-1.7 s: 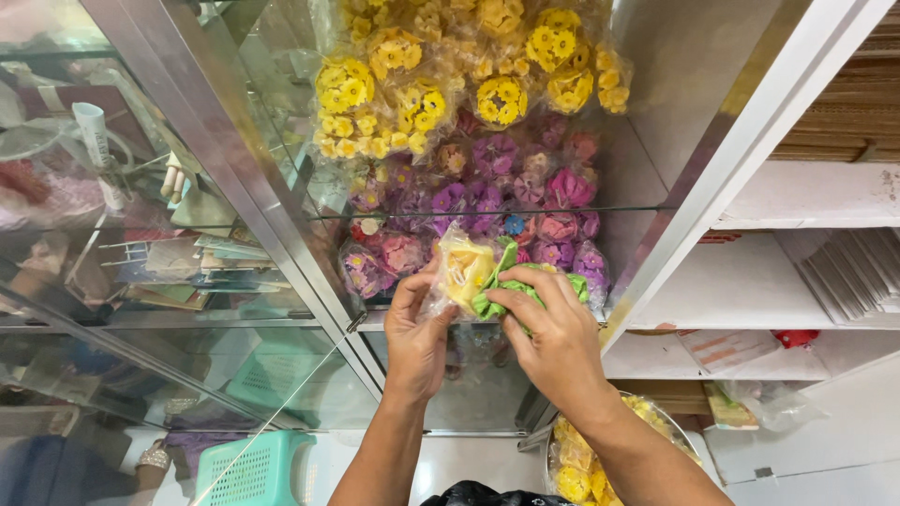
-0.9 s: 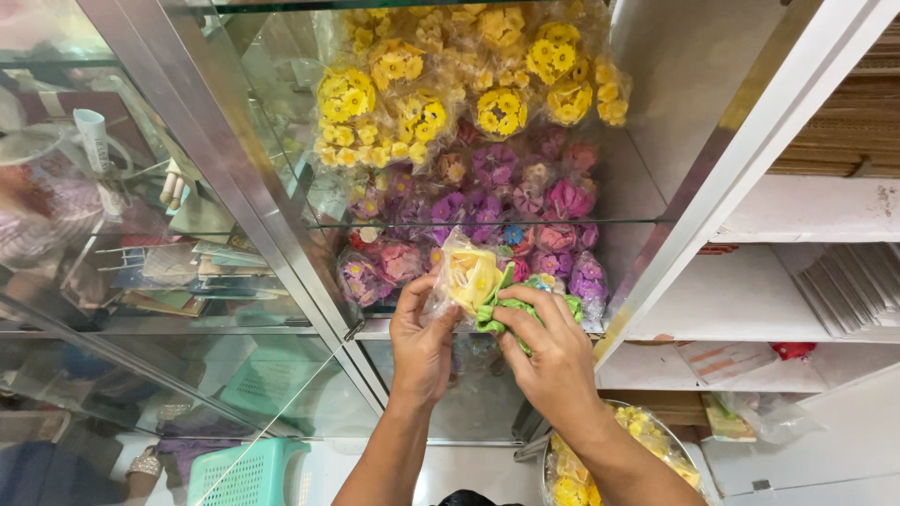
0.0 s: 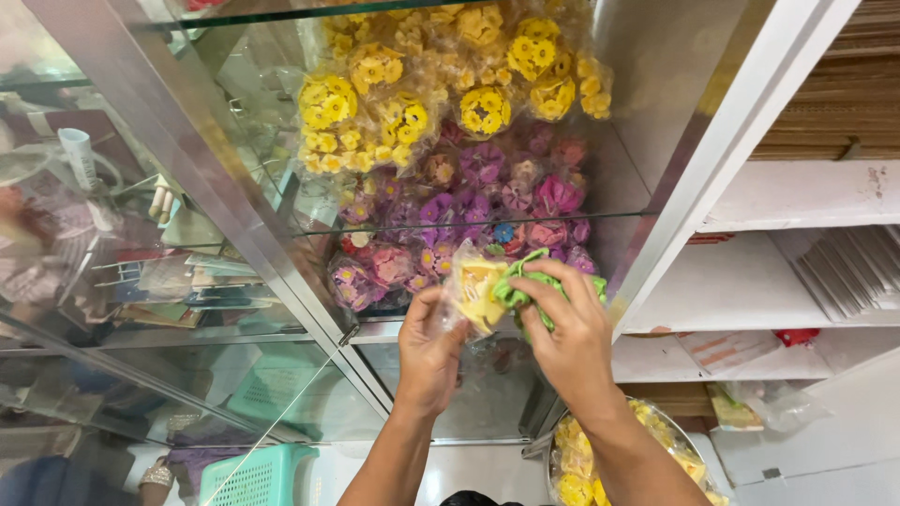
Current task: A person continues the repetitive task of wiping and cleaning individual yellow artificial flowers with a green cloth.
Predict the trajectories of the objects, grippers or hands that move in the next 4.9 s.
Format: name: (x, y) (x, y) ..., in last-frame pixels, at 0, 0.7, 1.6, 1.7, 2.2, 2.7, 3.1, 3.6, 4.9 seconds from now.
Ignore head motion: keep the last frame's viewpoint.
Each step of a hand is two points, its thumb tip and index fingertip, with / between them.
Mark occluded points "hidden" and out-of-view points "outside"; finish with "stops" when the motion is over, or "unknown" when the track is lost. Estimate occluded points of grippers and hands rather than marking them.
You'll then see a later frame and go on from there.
green cloth: (546, 287) (547, 291) (548, 302) (561, 295) (553, 284) (558, 294) (549, 281) (548, 280) (564, 281)
wrapped pale yellow flower: (477, 288) (482, 293) (478, 295) (484, 299) (508, 317) (504, 310) (511, 314) (505, 309) (488, 286)
left hand: (467, 321)/(450, 295) (478, 321)/(461, 303) (466, 323)/(464, 314) (467, 328)/(463, 319) (492, 344)/(498, 342) (486, 325)/(499, 332) (494, 333)/(505, 336) (489, 326)/(502, 331) (476, 314)/(460, 297)
right hand: (531, 298)/(512, 282) (520, 299)/(507, 289) (530, 314)/(512, 303) (553, 297)/(537, 284) (546, 286)/(523, 275) (540, 297)/(519, 288) (538, 284)/(520, 273) (537, 292)/(512, 279) (539, 291)/(526, 278)

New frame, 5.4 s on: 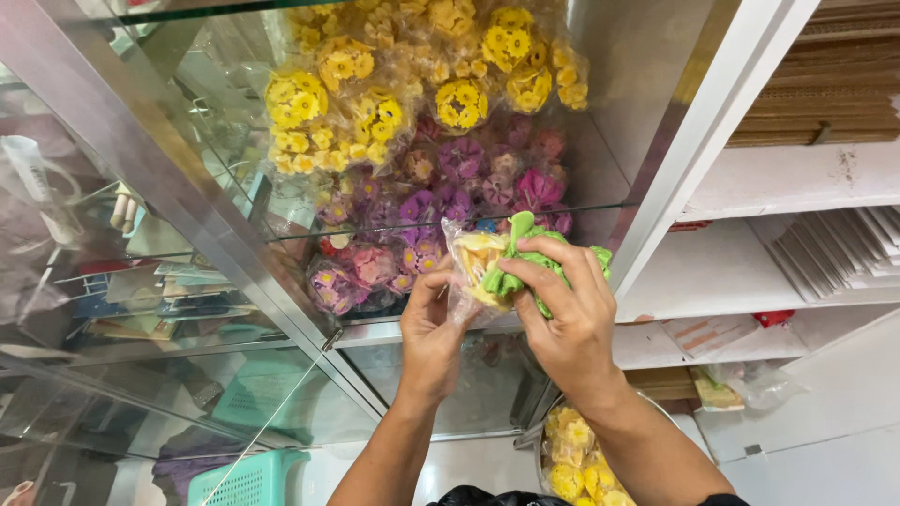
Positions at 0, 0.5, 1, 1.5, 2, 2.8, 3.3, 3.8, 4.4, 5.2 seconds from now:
green cloth: (539, 263) (530, 220) (443, 120) (376, 62) (381, 64) (603, 289) (763, 411) outside outside outside
wrapped pale yellow flower: (478, 268) (467, 216) (382, 50) (347, 19) outside (307, 54) stops
left hand: (481, 294)/(461, 283) (459, 248)/(437, 226) (385, 85)/(373, 51) (277, 33)/outside (302, 17)/(296, 14) (481, 147)/(506, 117) (639, 334)/(671, 329) (678, 413)/(706, 407) (633, 504)/(659, 496) outside
right hand: (516, 275)/(500, 263) (518, 229)/(502, 214) (421, 103)/(427, 79) (354, 26)/(349, 7) (362, 46)/(361, 26) (601, 289)/(581, 264) (770, 401)/(784, 386) outside outside outside

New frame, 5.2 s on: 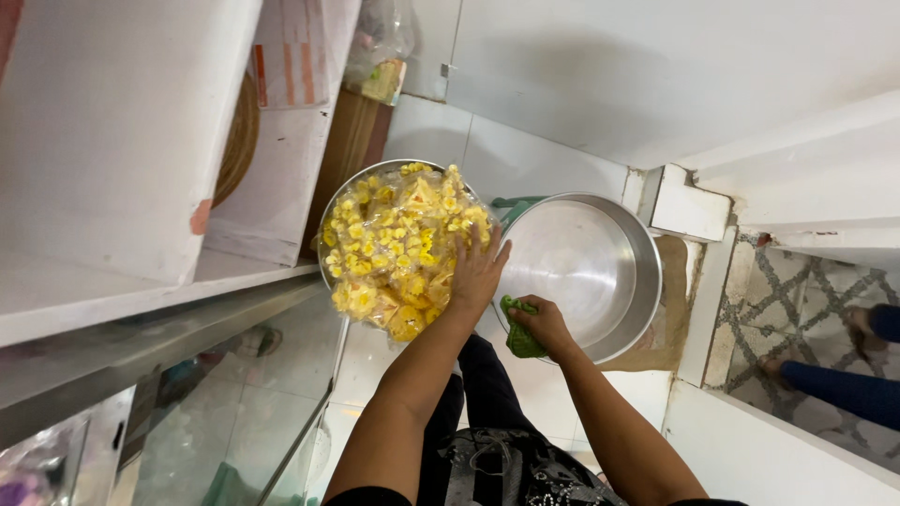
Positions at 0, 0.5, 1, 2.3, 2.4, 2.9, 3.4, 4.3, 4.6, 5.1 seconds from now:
green cloth: (522, 327) (533, 290) (527, 272) (281, 369) (214, 448) outside outside hidden hidden hidden
wrapped bunch of small yellow flowers: hidden hidden (432, 247) (225, 438) (175, 495) outside outside outside outside outside
left hand: (497, 258)/(509, 240) (475, 246)/(483, 236) (434, 249)/(413, 220) (199, 503)/(157, 433) outside/(100, 491) outside outside outside outside outside
right hand: (503, 312)/(509, 305) (517, 274)/(523, 268) (507, 258)/(512, 247) (295, 387)/(241, 421) (258, 455)/outside outside outside unknown

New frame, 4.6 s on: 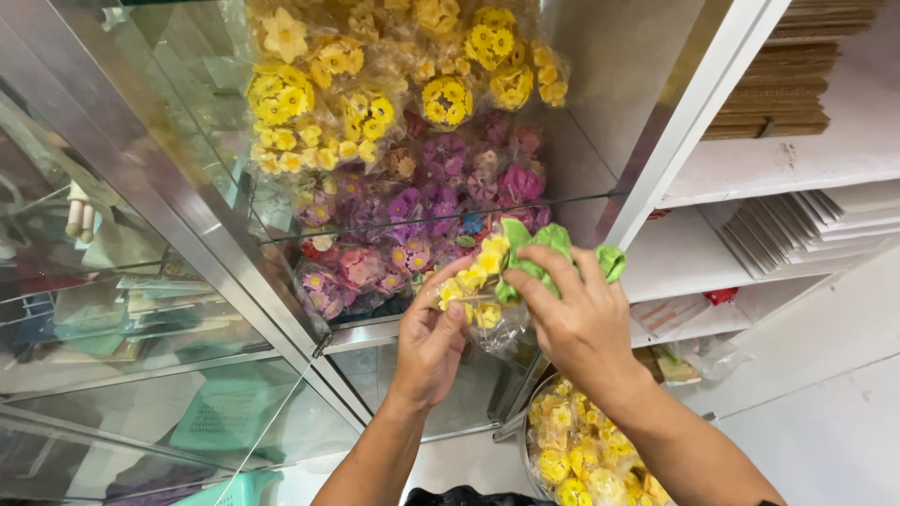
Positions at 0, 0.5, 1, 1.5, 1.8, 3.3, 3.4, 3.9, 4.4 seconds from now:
green cloth: (548, 260) (547, 270) (532, 289) (537, 287) (603, 251) (582, 246) (587, 257) (535, 297) (566, 283)
left hand: (460, 299)/(463, 258) (465, 295)/(460, 256) (470, 295)/(464, 257) (477, 299)/(472, 258) (483, 316)/(462, 264) (470, 314)/(447, 263) (465, 306)/(448, 262) (458, 285)/(458, 254) (445, 291)/(451, 263)
right hand: (525, 284)/(509, 277) (538, 295)/(517, 286) (508, 321)/(489, 314) (511, 314)/(493, 307) (580, 263)/(567, 254) (560, 257)/(551, 249) (572, 260)/(561, 252) (512, 328)/(497, 318) (561, 278)/(553, 264)

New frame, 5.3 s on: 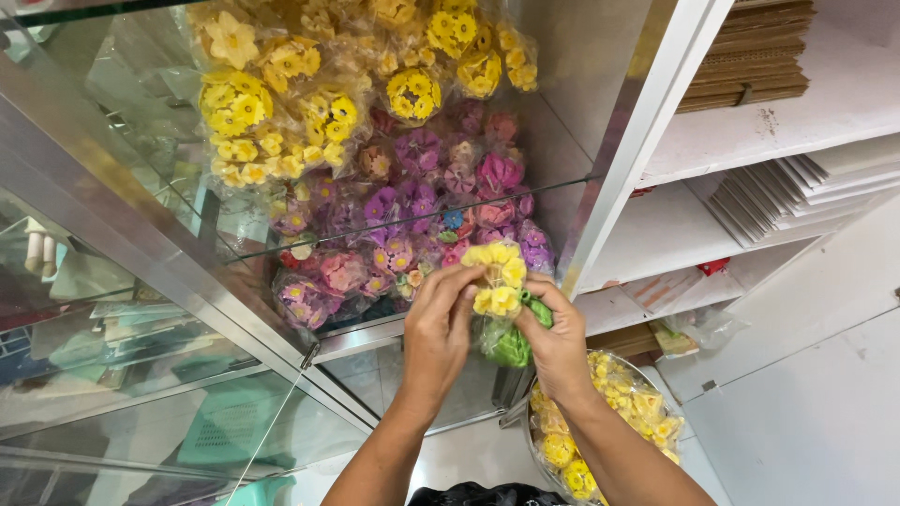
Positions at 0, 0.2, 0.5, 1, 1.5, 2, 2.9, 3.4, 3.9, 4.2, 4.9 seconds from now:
green cloth: (515, 332) (521, 319) (520, 297) (525, 305) (516, 319) (533, 288) (529, 284) (549, 258) (529, 284) (540, 274) (553, 263)
wrapped bunch of small yellow flowers: (495, 278) (495, 272) (472, 268) (465, 263) (486, 268) (493, 264) (483, 266) (465, 266) (459, 262) (473, 266) (484, 261)
left hand: (474, 287)/(486, 269) (486, 309)/(477, 256) (477, 294)/(455, 257) (457, 291)/(439, 256) (480, 308)/(460, 271) (486, 302)/(477, 270) (478, 300)/(470, 272) (452, 294)/(432, 261) (447, 290)/(424, 263) (468, 295)/(444, 266) (483, 297)/(463, 266)
right hand: (509, 299)/(508, 291) (513, 299)/(511, 282) (488, 310)/(478, 299) (515, 304)/(503, 294) (504, 294)/(496, 285) (513, 279)/(502, 269) (509, 273)/(499, 270) (533, 250)/(527, 242) (494, 298)/(483, 299) (507, 275)/(495, 273) (521, 263)/(513, 251)

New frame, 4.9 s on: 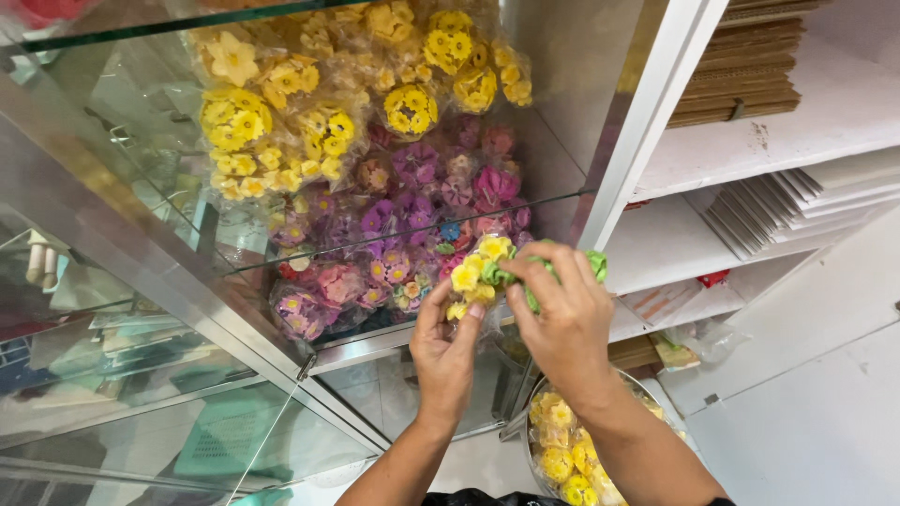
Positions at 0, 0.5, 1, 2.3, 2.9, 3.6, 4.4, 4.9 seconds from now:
green cloth: (546, 274) (523, 245) (521, 237) (749, 389) outside outside outside (681, 449)
wrapped bunch of small yellow flowers: (478, 273) (453, 236) (445, 206) (559, 176) hidden hidden hidden hidden
wrapped pale yellow flower: hidden hidden hidden (620, 480) (620, 480) (630, 466) (642, 450) (669, 404)
left hand: (477, 308)/(458, 277) (453, 267)/(425, 237) (434, 242)/(410, 211) (593, 257)/(606, 252) (622, 466)/(644, 449) (609, 505)/(638, 499) (650, 453)/(644, 432) (675, 403)/(668, 379)
right hand: (514, 274)/(506, 263) (492, 251)/(476, 249) (486, 248)/(473, 246) (762, 373)/(776, 368) (728, 505)/outside outside (653, 496)/(652, 499) (687, 427)/(695, 424)

